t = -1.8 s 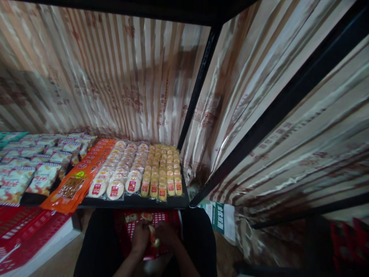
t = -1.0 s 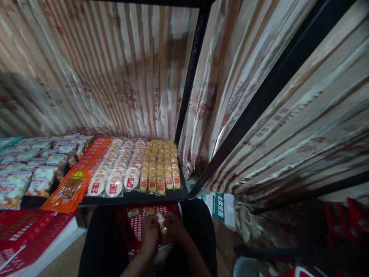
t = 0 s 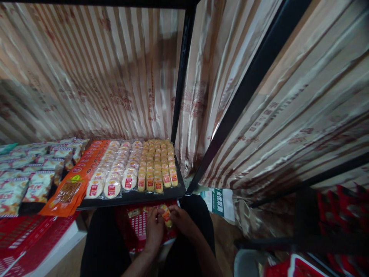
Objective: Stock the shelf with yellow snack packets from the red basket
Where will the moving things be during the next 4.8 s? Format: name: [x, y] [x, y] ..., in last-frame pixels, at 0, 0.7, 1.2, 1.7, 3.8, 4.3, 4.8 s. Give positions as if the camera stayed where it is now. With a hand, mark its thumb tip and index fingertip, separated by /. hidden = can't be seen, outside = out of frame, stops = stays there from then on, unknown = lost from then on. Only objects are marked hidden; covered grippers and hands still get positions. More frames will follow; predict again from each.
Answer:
yellow snack packet with red label: [166, 216] [170, 204] [168, 194] [171, 189] [167, 181] stops
left hand: [160, 216]/[164, 214] [163, 211]/[168, 209] [164, 206]/[169, 202] [167, 200]/[171, 193] [166, 199]/[170, 189] [166, 193]/[170, 186] [167, 192]/[171, 185]
right hand: [170, 216]/[166, 212] [173, 208]/[171, 199] [173, 203]/[171, 193] [171, 199]/[175, 187] unknown

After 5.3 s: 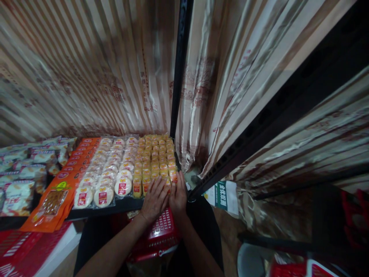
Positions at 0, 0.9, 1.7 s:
yellow snack packet with red label: [165, 181] [164, 175] [164, 173]
left hand: [165, 195]/[170, 187] [167, 194]/[168, 181] [165, 193]/[167, 180]

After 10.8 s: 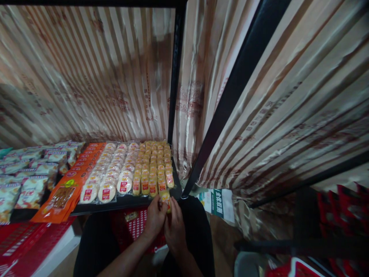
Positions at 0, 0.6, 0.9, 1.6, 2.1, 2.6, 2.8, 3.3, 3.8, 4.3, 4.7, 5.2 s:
yellow snack packet with red label: [165, 200] [167, 194] [168, 192] [171, 187] [172, 186] [172, 184] [171, 184] [170, 183] [169, 181] [169, 179] [169, 177] [168, 176]
left hand: [165, 201]/[165, 200] [167, 196]/[166, 197] [168, 195]/[168, 194] [169, 195]/[170, 191] [168, 198]/[170, 189] [168, 200]/[173, 192] [167, 200]/[173, 193] [164, 201]/[169, 192] [165, 197]/[170, 188] stops
right hand: [168, 214]/[171, 199] [168, 215]/[170, 198] [168, 215]/[171, 198] [168, 208]/[173, 195] [167, 208]/[168, 195] [166, 207]/[170, 193] [165, 206]/[169, 193] [167, 204]/[171, 190] [167, 203]/[169, 189] [165, 195]/[170, 182] [168, 185]/[174, 174] [168, 184]/[172, 174]

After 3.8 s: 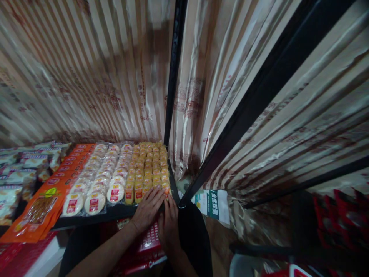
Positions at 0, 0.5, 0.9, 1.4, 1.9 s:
right hand: [163, 213]/[165, 198] [161, 204]/[166, 189] [165, 192]/[170, 180] [164, 191]/[168, 180] [166, 190]/[172, 180]

